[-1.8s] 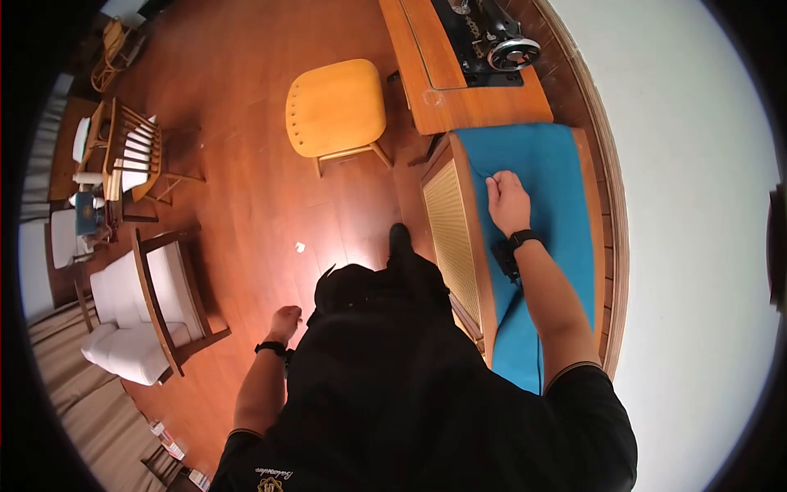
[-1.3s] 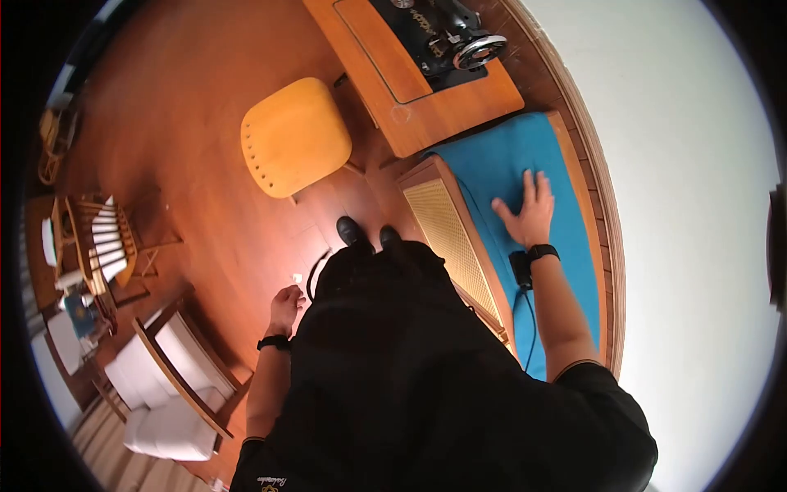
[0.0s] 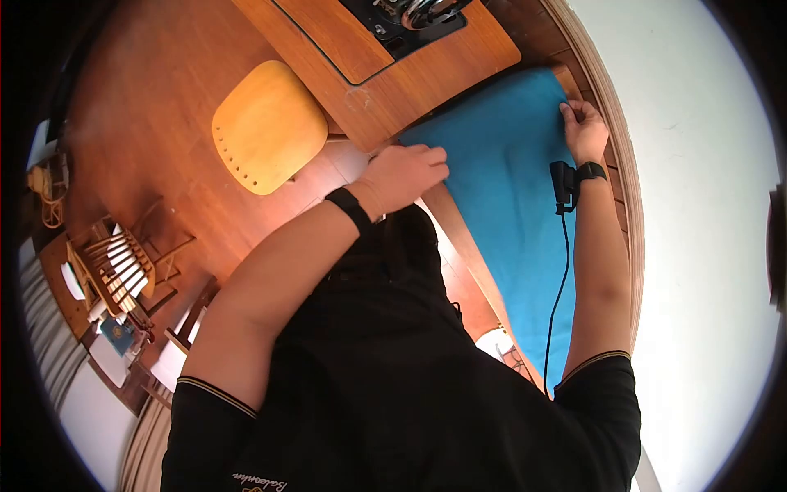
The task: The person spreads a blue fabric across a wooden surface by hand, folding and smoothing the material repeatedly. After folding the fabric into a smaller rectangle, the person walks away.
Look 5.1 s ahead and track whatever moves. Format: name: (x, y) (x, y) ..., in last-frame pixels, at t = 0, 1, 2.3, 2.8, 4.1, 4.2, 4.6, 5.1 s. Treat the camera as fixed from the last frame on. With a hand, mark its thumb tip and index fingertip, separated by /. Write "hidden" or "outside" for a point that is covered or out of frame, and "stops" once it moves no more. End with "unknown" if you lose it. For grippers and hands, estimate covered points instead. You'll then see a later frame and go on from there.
blue fabric: (516, 215) (517, 223) (550, 220) (517, 207) (544, 238) (554, 243) (576, 244) (572, 247)
left hand: (423, 180)/(435, 176) (485, 124)/(487, 116) (425, 174)/(419, 160) (424, 154)/(408, 161) (441, 174)/(459, 140) (441, 167)/(457, 147) (450, 169)/(463, 159) (421, 170)/(423, 169)
right hand: (562, 105)/(569, 104) (515, 161)/(519, 144) (456, 197)/(460, 168) (541, 81)/(550, 83) (534, 134)/(536, 123) (539, 132)/(542, 123) (573, 97)/(574, 95) (575, 134)/(583, 128)

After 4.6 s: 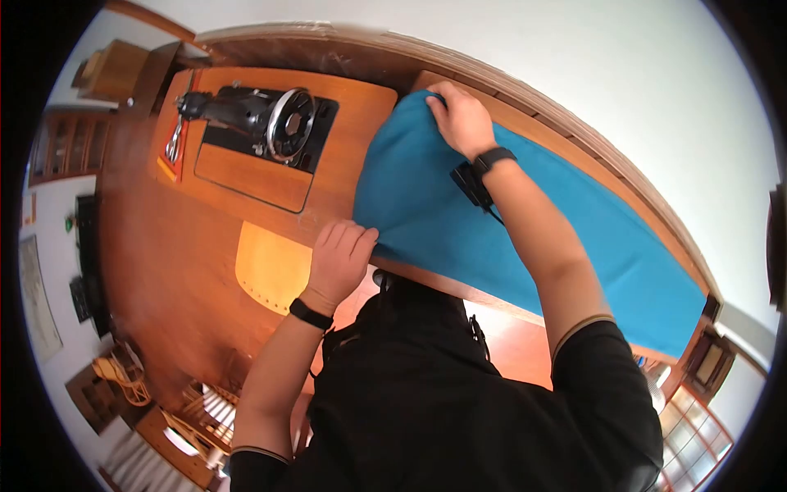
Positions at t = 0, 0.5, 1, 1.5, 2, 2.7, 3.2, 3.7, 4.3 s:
blue fabric: (516, 228) (529, 226) (507, 216) (507, 216) (505, 217) (448, 219) (439, 222) (474, 235) (478, 236)
left hand: (370, 244)/(372, 231) (364, 253)/(363, 251) (367, 262)/(363, 261) (366, 255)/(365, 252) (365, 254)/(365, 247) (365, 253)/(351, 242) (371, 227)/(358, 232) (379, 210)/(365, 200) (406, 261)/(405, 248)
right hand: (431, 99)/(434, 94) (468, 122)/(474, 109) (480, 124)/(482, 120) (467, 123)/(470, 116) (465, 124)/(473, 118) (437, 111)/(462, 96) (472, 156)/(462, 150) (545, 234)/(552, 213) (517, 174)/(530, 175)

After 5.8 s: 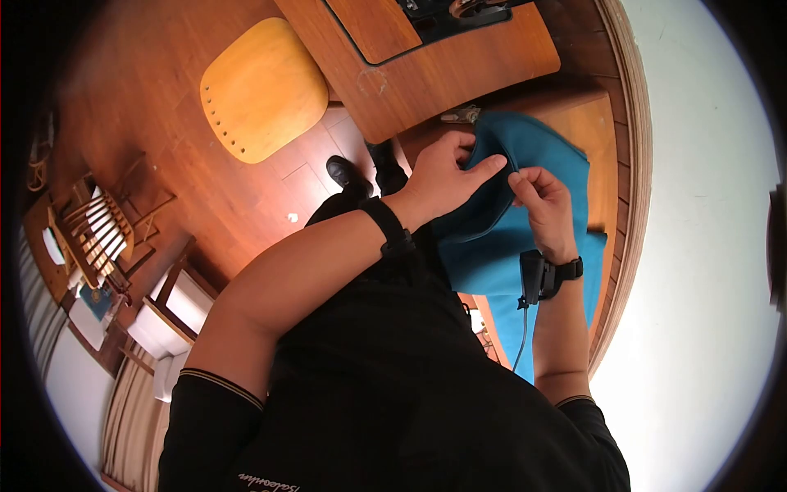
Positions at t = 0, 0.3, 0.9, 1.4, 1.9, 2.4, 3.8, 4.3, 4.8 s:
blue fabric: (510, 246) (508, 246) (503, 247) (497, 228) (497, 223) (512, 223) (516, 216) (513, 215) (514, 226)
left hand: (501, 160)/(478, 155) (514, 175)/(500, 170) (511, 174)/(498, 173) (456, 99)/(469, 109) (449, 89)/(442, 99) (452, 125)/(445, 126) (464, 154)/(433, 127) (451, 168)/(432, 138) (437, 163)/(427, 134)
right hand: (513, 177)/(512, 178) (515, 181)/(512, 182) (519, 181)/(515, 180) (562, 178)/(586, 175) (582, 145)/(590, 148) (578, 100)/(579, 92) (598, 123)/(611, 109) (597, 144)/(601, 143) (602, 180)/(605, 180)

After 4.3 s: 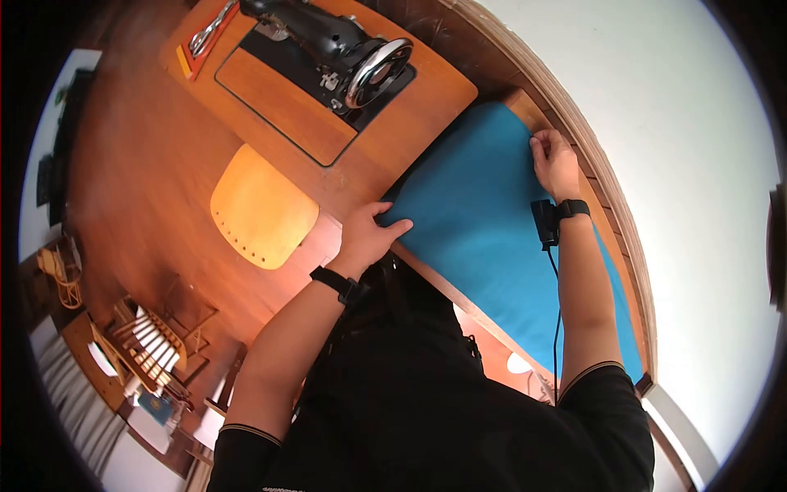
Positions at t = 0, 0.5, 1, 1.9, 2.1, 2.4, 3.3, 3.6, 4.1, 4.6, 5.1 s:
blue fabric: (510, 240) (515, 249) (531, 259) (556, 268) (556, 268) (556, 268) (580, 308) (581, 307) (583, 311) (579, 313) (597, 362)
left hand: (409, 225)/(391, 207) (399, 226)/(385, 205) (397, 226)/(387, 207) (340, 260)/(338, 249) (336, 270)/(339, 260) (401, 269)/(409, 259) (571, 230)/(584, 211) (577, 214)/(582, 206) (570, 221)/(573, 207) (589, 198)/(594, 192) (587, 259)/(618, 249)
right hand: (533, 142)/(539, 137) (555, 170)/(560, 168) (540, 220)/(568, 199) (526, 285)/(546, 271) (474, 365)/(485, 359) (443, 403)/(448, 396) (461, 421)/(461, 416) (431, 415)/(429, 411) (421, 412)/(418, 408) (405, 403)/(401, 399) (403, 397)/(400, 392)

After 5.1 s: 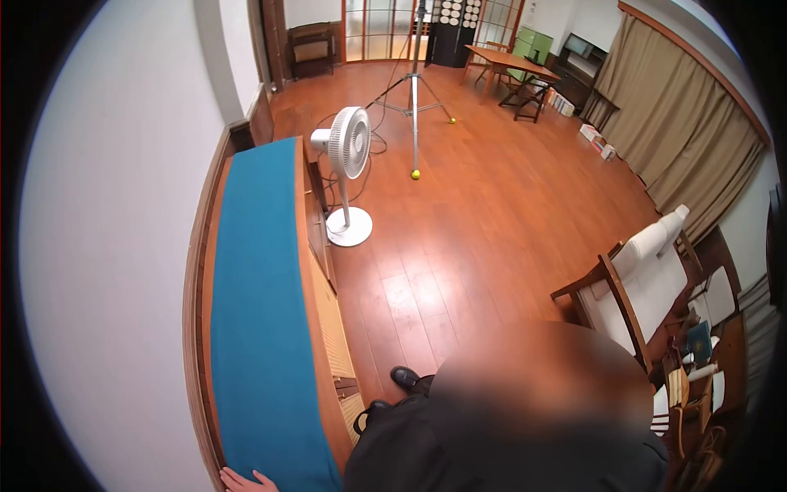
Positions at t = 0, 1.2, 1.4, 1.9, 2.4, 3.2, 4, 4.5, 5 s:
left hand: (254, 470)/(225, 467) (304, 388)/(286, 389) (376, 345)/(360, 340) (415, 324)/(403, 322) (454, 244)/(449, 245) (474, 226)/(467, 230) (496, 236)/(487, 240) (534, 267)/(524, 269) (586, 303)/(580, 301)
right hand: (475, 378)/(476, 374) (513, 361)/(512, 363) (519, 354)/(518, 356) (528, 388)/(526, 394) (549, 323)/(544, 328) (535, 329)/(521, 326) (561, 355)/(545, 354) (498, 419)/(488, 416) (543, 408)/(532, 409)

